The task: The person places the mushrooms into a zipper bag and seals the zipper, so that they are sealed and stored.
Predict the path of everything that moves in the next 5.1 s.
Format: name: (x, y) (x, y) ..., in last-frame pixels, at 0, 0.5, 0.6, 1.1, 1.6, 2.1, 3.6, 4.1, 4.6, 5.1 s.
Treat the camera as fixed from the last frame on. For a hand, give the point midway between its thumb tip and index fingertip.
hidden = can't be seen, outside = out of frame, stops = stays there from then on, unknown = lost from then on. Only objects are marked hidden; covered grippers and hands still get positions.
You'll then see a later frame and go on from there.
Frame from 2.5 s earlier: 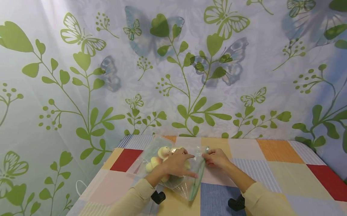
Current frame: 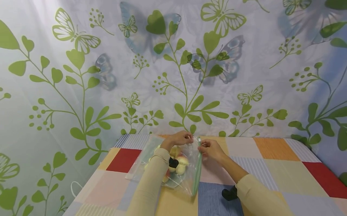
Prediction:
right hand: (201, 147) (201, 141) (201, 141) (201, 141) (201, 142) (200, 142) (200, 147) (200, 149) (201, 152) (200, 155)

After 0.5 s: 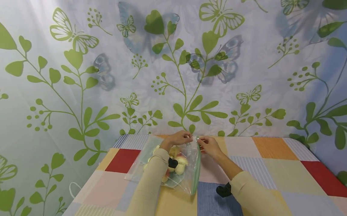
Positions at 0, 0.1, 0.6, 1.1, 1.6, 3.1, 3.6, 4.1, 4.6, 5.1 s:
right hand: (200, 141) (200, 141) (200, 141) (200, 142) (199, 142) (199, 147) (199, 149) (200, 152) (200, 155) (199, 157)

